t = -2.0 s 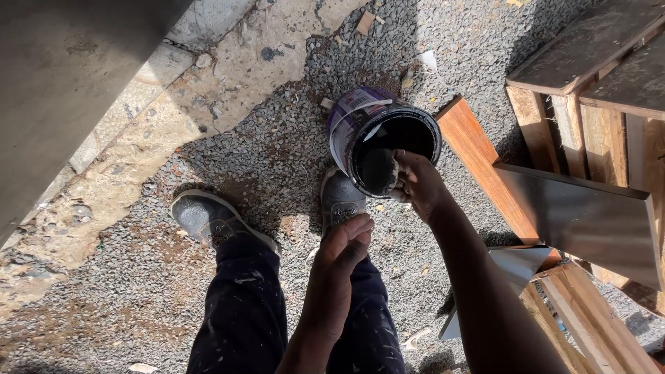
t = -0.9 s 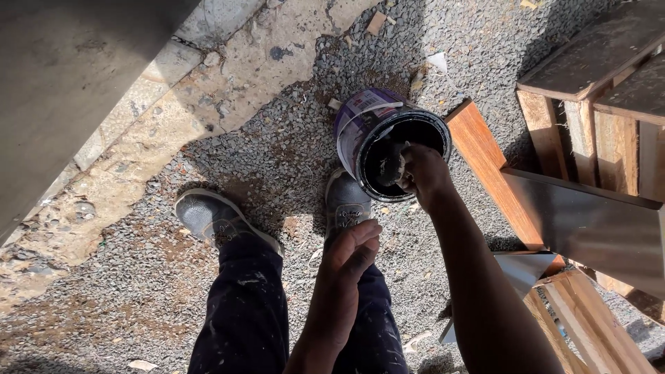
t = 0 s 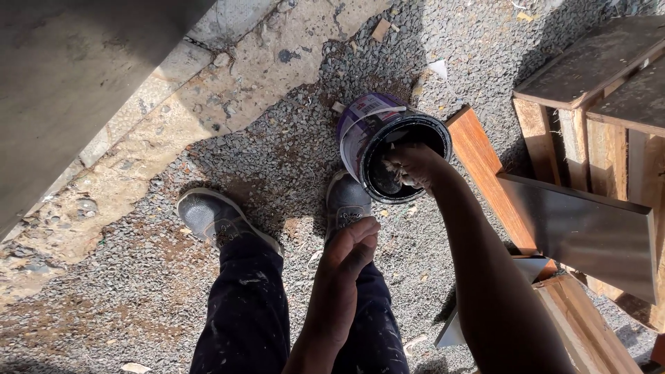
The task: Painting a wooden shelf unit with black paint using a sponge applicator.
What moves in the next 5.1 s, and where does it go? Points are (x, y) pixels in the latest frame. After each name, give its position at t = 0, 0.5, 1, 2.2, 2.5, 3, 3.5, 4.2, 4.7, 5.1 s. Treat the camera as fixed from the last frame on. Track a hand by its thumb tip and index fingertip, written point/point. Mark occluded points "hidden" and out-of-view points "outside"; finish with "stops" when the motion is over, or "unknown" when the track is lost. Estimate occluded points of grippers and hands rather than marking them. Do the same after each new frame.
paint-soaked sponge applicator: (387, 173) (390, 184) outside hidden hidden outside outside outside outside outside
left hand: (370, 238)/(378, 218) (351, 244)/(362, 216) outside unknown
right hand: (387, 160)/(391, 165) (384, 180)/(375, 175) outside/(249, 353) unknown

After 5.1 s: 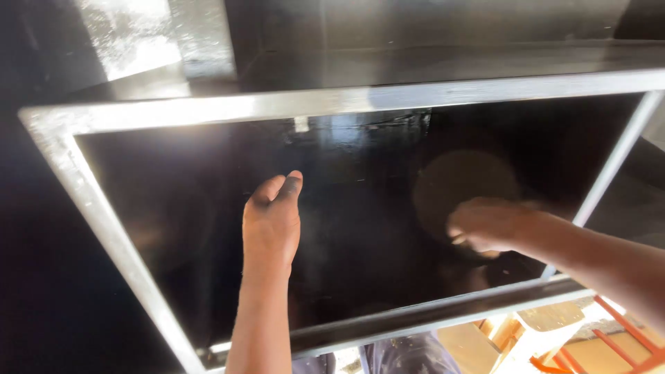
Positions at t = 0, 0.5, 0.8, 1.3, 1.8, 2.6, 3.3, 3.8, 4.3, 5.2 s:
paint-soaked sponge applicator: (470, 245) (396, 203) (421, 235) (408, 179) (418, 191) (435, 196) (511, 246) (485, 247) (517, 252) (476, 277)
left hand: (296, 172)/(282, 179) (353, 198)/(335, 197) (346, 203)/(331, 201) (375, 215)/(357, 209) (369, 210)/(354, 207) (339, 209)/(329, 205) (340, 208)/(332, 206) (318, 200)/(314, 196) (307, 196)/(301, 194) (236, 250)/(260, 198)
right hand: (434, 252)/(423, 249) (397, 208)/(405, 211) (429, 234)/(430, 244) (411, 194)/(409, 180) (420, 191)/(418, 191) (438, 192)/(438, 197) (492, 243)/(482, 242) (473, 241)/(477, 243) (494, 236)/(504, 238) (463, 269)/(475, 264)

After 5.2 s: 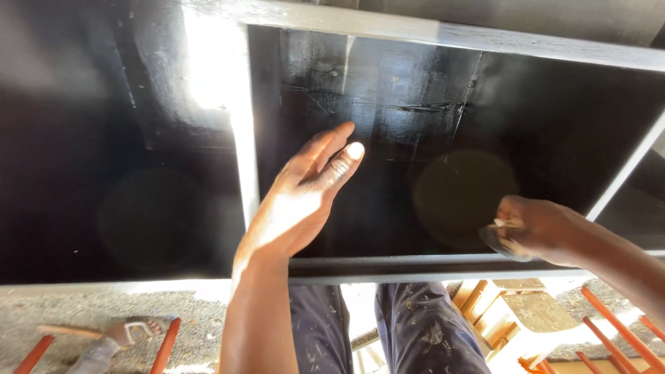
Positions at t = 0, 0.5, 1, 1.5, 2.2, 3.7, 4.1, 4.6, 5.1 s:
paint-soaked sponge applicator: (505, 241) (302, 252) (515, 233) (345, 259) (509, 365) (386, 286) (242, 301) (261, 302) (280, 303)
left hand: (353, 147)/(350, 127) (357, 156)/(347, 123) (412, 222)/(385, 185) (398, 342)/(386, 277) outside/(478, 361) outside outside outside outside/(159, 369)
right hand: (494, 232)/(504, 232) (289, 231)/(309, 250) (510, 238)/(513, 236) (359, 266)/(356, 249) (520, 369)/(509, 358) (381, 284)/(397, 281) (243, 307)/(251, 295) (273, 301)/(276, 306) (260, 300)/(276, 273)

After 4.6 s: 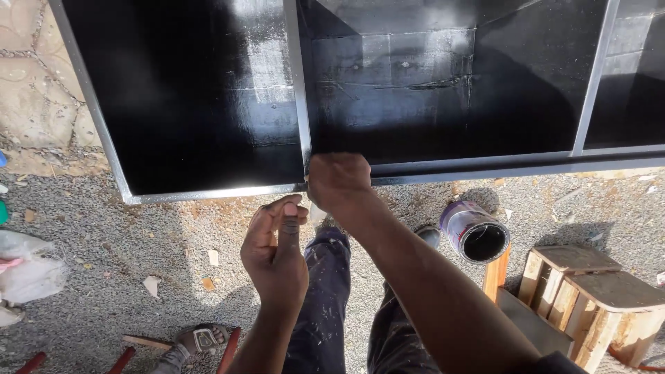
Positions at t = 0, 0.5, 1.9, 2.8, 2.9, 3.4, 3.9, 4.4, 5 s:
paint-soaked sponge applicator: (311, 183) (325, 181) (500, 174) outside (285, 55) (294, 179) (557, 178) (526, 276) (490, 240)
left hand: (290, 209)/(298, 200) (244, 186)/(254, 178) (300, 204)/(305, 198) (250, 217)/(258, 206) (250, 215)/(260, 205) (254, 219)/(259, 209) (359, 240)/(363, 229) (510, 282)/(509, 279) (509, 278)/(497, 270)
right hand: (320, 185)/(323, 192) (311, 169)/(320, 167) (508, 160)/(497, 174) outside (294, 47)/(286, 33) (302, 198)/(300, 175) (564, 178)/(571, 179) (528, 282)/(533, 276) (496, 239)/(492, 242)

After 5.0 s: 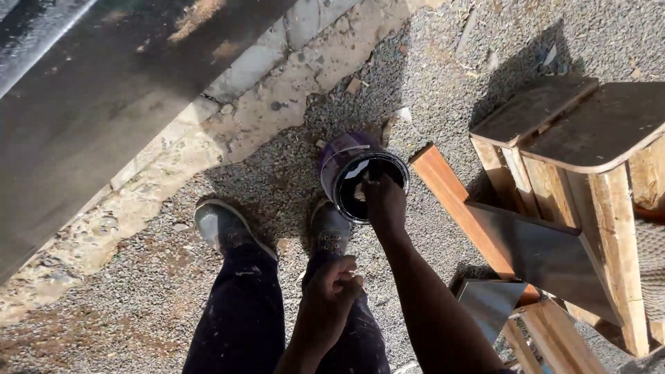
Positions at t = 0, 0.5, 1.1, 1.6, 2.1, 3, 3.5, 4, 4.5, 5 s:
paint-soaked sponge applicator: (363, 190) (362, 181) (363, 183) (360, 198) (360, 208) outside outside outside outside outside
left hand: (360, 278)/(357, 258) (369, 254)/(366, 241) (362, 252)/(361, 243) (356, 256)/(358, 247) (324, 271)/(330, 257) outside outside outside outside outside
right hand: (369, 185)/(371, 190) (365, 175)/(372, 181) (374, 178)/(364, 183) (363, 183)/(356, 192) (359, 194)/(360, 207) outside outside outside outside outside

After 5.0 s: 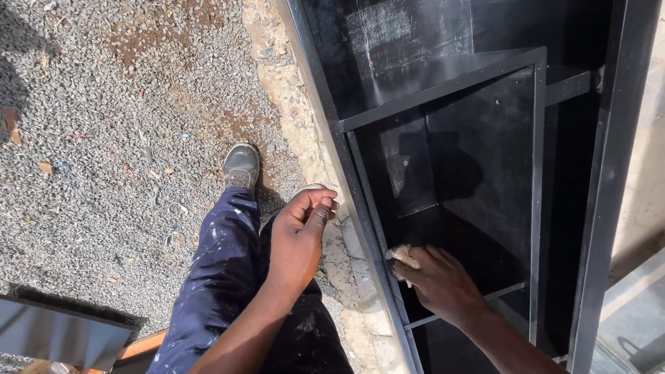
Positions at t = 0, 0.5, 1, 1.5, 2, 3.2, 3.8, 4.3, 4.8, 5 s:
paint-soaked sponge applicator: (402, 261) (362, 147) (406, 291) (375, 148) (367, 146) (384, 223) (372, 236) (540, 66) (407, 92) (385, 89)
left hand: (325, 198)/(336, 194) (337, 207)/(348, 206) (351, 218)/(362, 217) (347, 193)/(354, 190) (325, 192)/(334, 188) (296, 173)/(306, 170) (281, 178)/(293, 174) (273, 176)/(283, 170) (294, 177)/(305, 173) (307, 179)/(319, 175)
right hand: (413, 279)/(396, 268) (371, 166)/(355, 160) (409, 300)/(402, 294) (372, 156)/(372, 163) (367, 139)/(377, 132) (380, 217)/(383, 209) (375, 234)/(375, 221) (544, 64)/(557, 53) (398, 80)/(402, 94) (382, 85)/(385, 71)

